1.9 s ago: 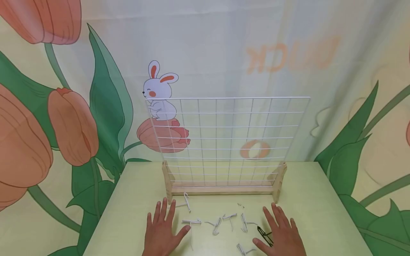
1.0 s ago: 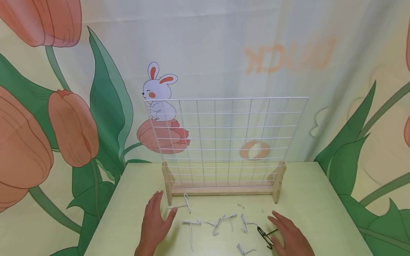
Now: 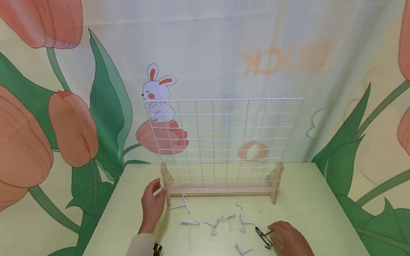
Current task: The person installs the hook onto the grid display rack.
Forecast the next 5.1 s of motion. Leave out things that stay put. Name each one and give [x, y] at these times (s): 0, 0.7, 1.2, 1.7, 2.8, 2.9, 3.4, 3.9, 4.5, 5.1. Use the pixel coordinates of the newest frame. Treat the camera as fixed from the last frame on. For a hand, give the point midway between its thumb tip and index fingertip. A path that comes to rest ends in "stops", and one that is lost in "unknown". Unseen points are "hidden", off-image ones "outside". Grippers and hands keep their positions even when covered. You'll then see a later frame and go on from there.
black wire hook: [265, 236] [265, 237] [264, 237] [265, 235] [264, 226] [264, 224] [263, 220] [264, 209] [264, 190] [267, 174]
right hand: [264, 227] [263, 229] [263, 230] [264, 229] [263, 223] [264, 221] [262, 216] [266, 205] [265, 189] [267, 175]

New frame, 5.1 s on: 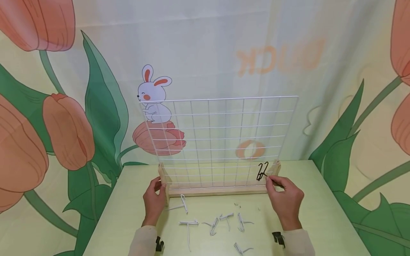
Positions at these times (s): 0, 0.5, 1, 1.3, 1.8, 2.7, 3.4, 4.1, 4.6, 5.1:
black wire hook: [264, 173] [262, 162] [261, 162] [259, 163] [259, 166] stops
right hand: [264, 173] [262, 163] [259, 162] [255, 164] [256, 167] [254, 183] [244, 209] [242, 216] stops

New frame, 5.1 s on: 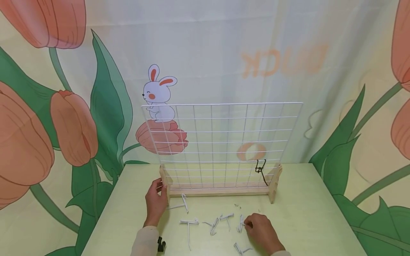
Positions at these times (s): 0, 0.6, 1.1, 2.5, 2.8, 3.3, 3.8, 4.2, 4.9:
white wire hook: [242, 224] [243, 221] [243, 212] [239, 188] [237, 182] [236, 173] [234, 168] stops
right hand: [241, 218] [242, 214] [242, 208] [239, 183] [238, 178] [236, 169] [233, 164] [232, 167] [231, 172]

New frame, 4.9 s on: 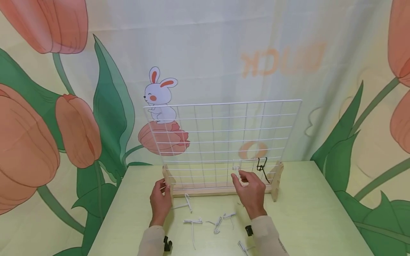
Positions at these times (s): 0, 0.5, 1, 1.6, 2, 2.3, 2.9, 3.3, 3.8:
right hand: [233, 170] [237, 176] [241, 194] [248, 224] [247, 232] [247, 234] [246, 240] stops

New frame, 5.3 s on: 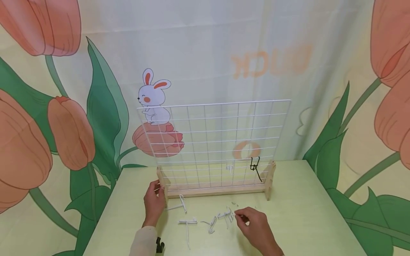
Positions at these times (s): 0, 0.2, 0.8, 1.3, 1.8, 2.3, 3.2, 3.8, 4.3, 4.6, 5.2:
white wire hook: [231, 215] [231, 210] [225, 201] [219, 190] [213, 181] [209, 175] [204, 167] [203, 167] [204, 170] stops
right hand: [233, 209] [233, 205] [228, 193] [221, 184] [215, 176] [211, 170] [206, 162] [203, 164] [201, 168] [201, 170] [206, 178]

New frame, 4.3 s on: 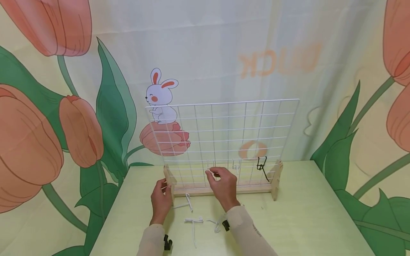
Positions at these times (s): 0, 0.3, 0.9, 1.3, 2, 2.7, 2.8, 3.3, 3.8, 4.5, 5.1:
right hand: [207, 167] [207, 170] [213, 177] [219, 189] [228, 199] [230, 209] [230, 209] [228, 210] [230, 211] [231, 209] [231, 203]

